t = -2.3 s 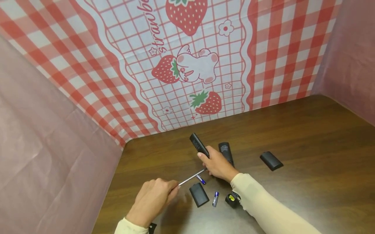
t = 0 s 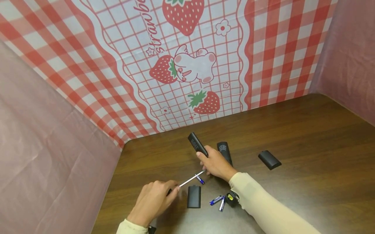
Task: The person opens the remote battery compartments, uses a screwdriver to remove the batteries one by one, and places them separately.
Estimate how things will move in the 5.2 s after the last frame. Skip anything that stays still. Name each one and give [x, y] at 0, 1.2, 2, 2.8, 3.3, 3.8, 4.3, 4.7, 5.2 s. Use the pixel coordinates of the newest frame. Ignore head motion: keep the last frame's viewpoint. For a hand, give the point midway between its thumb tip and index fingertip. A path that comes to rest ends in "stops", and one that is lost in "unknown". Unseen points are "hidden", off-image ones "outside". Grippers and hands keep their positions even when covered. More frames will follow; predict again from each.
screwdriver with black and yellow handle: [177, 187] [176, 187] [175, 187] [168, 186] [164, 182] [162, 179] [160, 177] [160, 173] [161, 169]
left hand: [182, 187] [177, 190] [176, 191] [170, 190] [168, 186] [166, 181] [165, 179] [164, 174] [165, 171]
right hand: [201, 154] [202, 153] [204, 150] stops

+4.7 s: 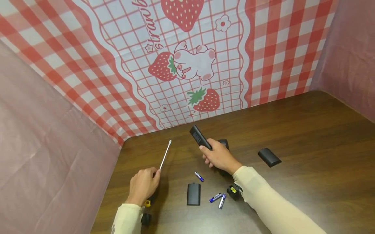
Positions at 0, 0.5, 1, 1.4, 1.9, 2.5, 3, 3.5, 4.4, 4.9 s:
left hand: [164, 172] [164, 169] [166, 165] [165, 164] [165, 165] [165, 164] [157, 164] [159, 162] [175, 157] [185, 155]
right hand: [204, 147] [204, 148] [203, 149] [203, 148] [203, 149] [203, 149] [202, 150] stops

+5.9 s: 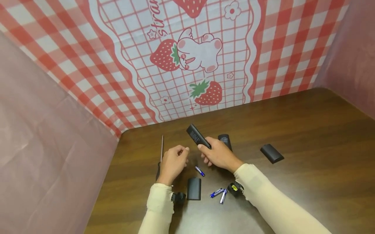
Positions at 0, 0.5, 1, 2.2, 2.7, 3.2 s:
black remote control: [203, 144] [201, 146] [199, 148] [193, 147] [191, 149] [191, 150]
right hand: [202, 147] [200, 146] [199, 147] [195, 145] [193, 147] [192, 149]

